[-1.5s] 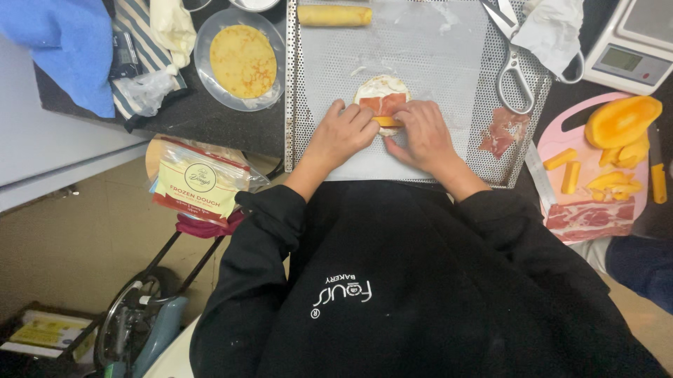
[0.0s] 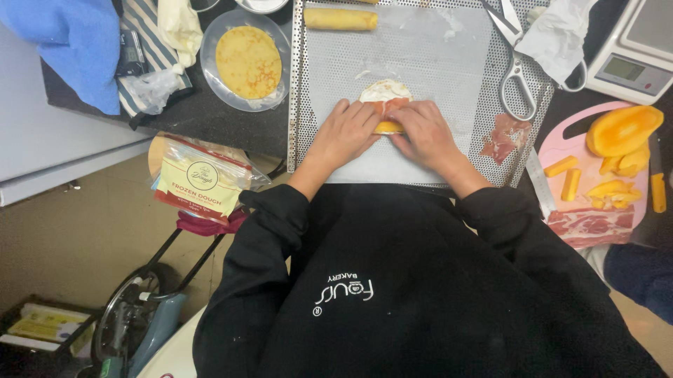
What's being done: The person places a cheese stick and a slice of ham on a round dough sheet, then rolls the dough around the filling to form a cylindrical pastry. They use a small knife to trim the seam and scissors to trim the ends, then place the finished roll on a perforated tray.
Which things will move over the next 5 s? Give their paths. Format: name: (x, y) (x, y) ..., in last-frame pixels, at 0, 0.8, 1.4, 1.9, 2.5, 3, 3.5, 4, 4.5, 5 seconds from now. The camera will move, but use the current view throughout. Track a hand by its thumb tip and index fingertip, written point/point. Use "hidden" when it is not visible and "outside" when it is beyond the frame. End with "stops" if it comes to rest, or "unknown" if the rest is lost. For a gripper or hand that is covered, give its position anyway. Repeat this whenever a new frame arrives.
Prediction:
left hand: (376, 139)/(380, 111) (378, 140)/(375, 125) (378, 133)/(376, 123) (374, 134)/(372, 121) (381, 134)/(376, 122) (380, 132)/(376, 123) (383, 143)/(384, 117) (383, 134)/(385, 121) (384, 126)/(381, 118) (385, 132)/(384, 117)
right hand: (393, 135)/(391, 113) (395, 137)/(402, 113) (397, 130)/(401, 106) (397, 133)/(406, 111) (396, 135)/(400, 112) (390, 137)/(394, 127) (391, 136)/(394, 117) (397, 136)/(400, 119) (391, 130)/(394, 113) (389, 135)/(392, 115)

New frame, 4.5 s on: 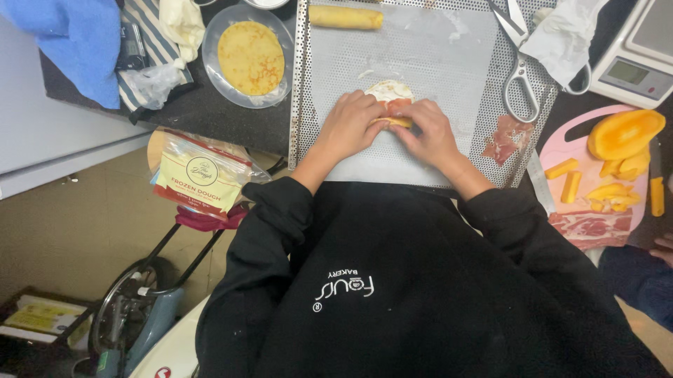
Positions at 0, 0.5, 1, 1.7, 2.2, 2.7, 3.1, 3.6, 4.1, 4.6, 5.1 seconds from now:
left hand: (386, 125)/(384, 117) (387, 131)/(386, 116) (385, 129)/(380, 122) (383, 114)/(379, 114) (383, 107)/(383, 105) (383, 126)/(384, 112) (381, 128)/(383, 114) stops

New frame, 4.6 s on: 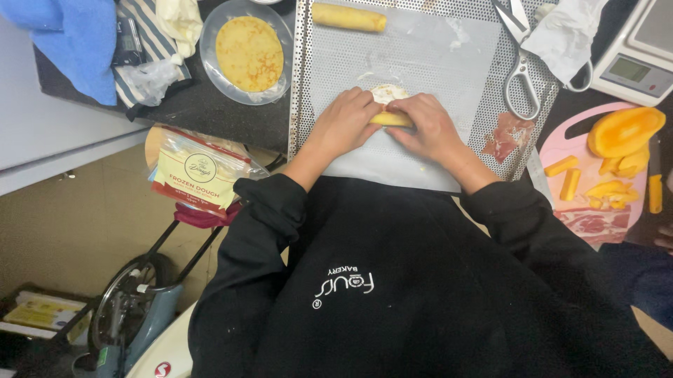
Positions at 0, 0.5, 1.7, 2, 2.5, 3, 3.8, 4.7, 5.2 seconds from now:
left hand: (377, 130)/(382, 110) (377, 127)/(383, 109) (377, 126)/(377, 114) (379, 129)/(376, 117) (377, 131)/(375, 119) (376, 133)/(378, 115) (380, 127)/(378, 124) (387, 135)/(384, 123) (388, 128)/(384, 113)
right hand: (392, 131)/(394, 106) (386, 128)/(385, 111) (394, 135)/(392, 112) (392, 133)/(391, 115) (393, 135)/(391, 115) (393, 138)/(393, 117) (399, 105)/(396, 92) (393, 142)/(394, 126) (396, 137)/(395, 118)

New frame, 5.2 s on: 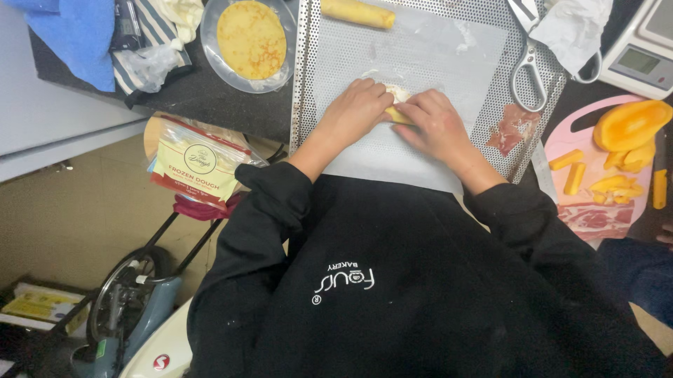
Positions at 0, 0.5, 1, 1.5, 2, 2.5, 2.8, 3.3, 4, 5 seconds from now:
white paper tissue: (572, 27) (572, 27) (572, 27) (572, 27) (572, 27) (572, 27) (572, 27) (572, 27) (529, 60) (455, 75)
left hand: (391, 120)/(387, 105) (381, 117)/(378, 112) (376, 120)/(379, 110) (369, 118)/(370, 109) (374, 121)/(372, 111) (374, 127)/(376, 101) (383, 121)/(383, 113) (382, 110)/(378, 100) (503, 100)/(512, 72) (395, 139)/(402, 119)
right hand: (399, 129)/(399, 109) (398, 126)/(399, 109) (391, 123)/(393, 107) (402, 124)/(403, 107) (402, 124)/(408, 110) (403, 128)/(409, 108) (398, 124)/(400, 112) (420, 107)/(423, 94) (527, 83)/(538, 77) (463, 69)/(450, 61)

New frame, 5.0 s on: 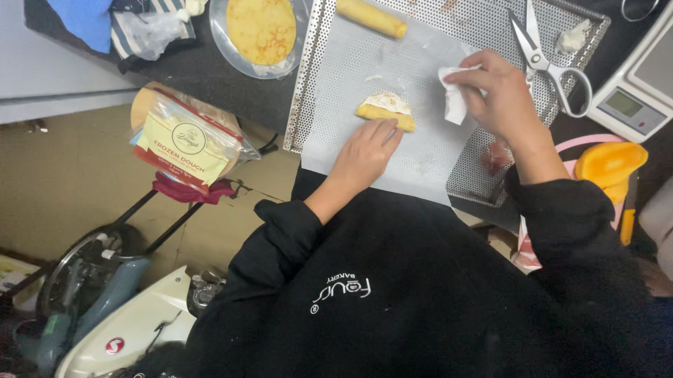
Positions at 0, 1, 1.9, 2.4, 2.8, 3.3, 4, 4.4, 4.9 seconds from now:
round dough sheet with ham and yellow stick filling: (386, 113) (393, 111) (392, 112) (392, 109) (391, 112) (391, 114) (396, 114) (399, 110) (401, 109)
white paper tissue: (455, 92) (395, 94) (400, 105) (448, 98) (482, 65) (495, 28) (490, 46) stops
left hand: (390, 146)/(399, 128) (392, 145)/(404, 116) (393, 144)/(405, 114) (391, 142)/(404, 115) (386, 140)/(395, 118) (379, 136)/(389, 120) (374, 124)/(383, 112) (375, 118)/(387, 102) (378, 111)/(390, 93)
right hand: (463, 88)/(451, 78) (412, 94)/(399, 85) (424, 107)/(414, 101) (453, 90)/(448, 82) (496, 68)/(495, 58) (489, 37)/(494, 28) (403, 135)/(413, 124) (406, 126)/(413, 115) (408, 124)/(413, 109)

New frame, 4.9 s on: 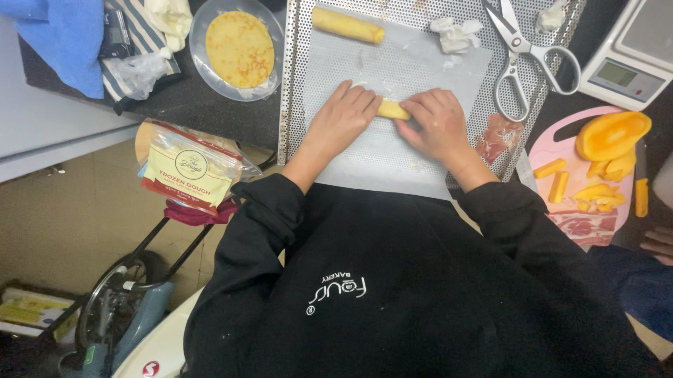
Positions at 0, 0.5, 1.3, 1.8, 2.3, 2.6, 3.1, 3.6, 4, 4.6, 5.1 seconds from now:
round dough sheet with ham and yellow stick filling: (389, 109) (388, 111) (386, 117) (384, 117) (382, 118) (374, 116) (377, 118) (371, 117) (358, 118) (314, 128) (270, 124)
left hand: (368, 113)/(378, 94) (370, 113)/(374, 108) (369, 117)/(373, 113) (369, 119)/(375, 108) (366, 122)/(369, 114) (360, 130)/(357, 111) (373, 128)/(374, 117) (371, 123)/(374, 111) (360, 124)/(361, 110) (312, 131)/(313, 110) (262, 131)/(269, 99)
right hand: (400, 121)/(403, 107) (391, 125)/(394, 105) (390, 129)/(390, 111) (392, 127)/(392, 112) (392, 128)/(394, 115) (388, 132)/(389, 111) (381, 131)/(385, 115) (376, 137)/(382, 117) (365, 139)/(369, 119) unknown

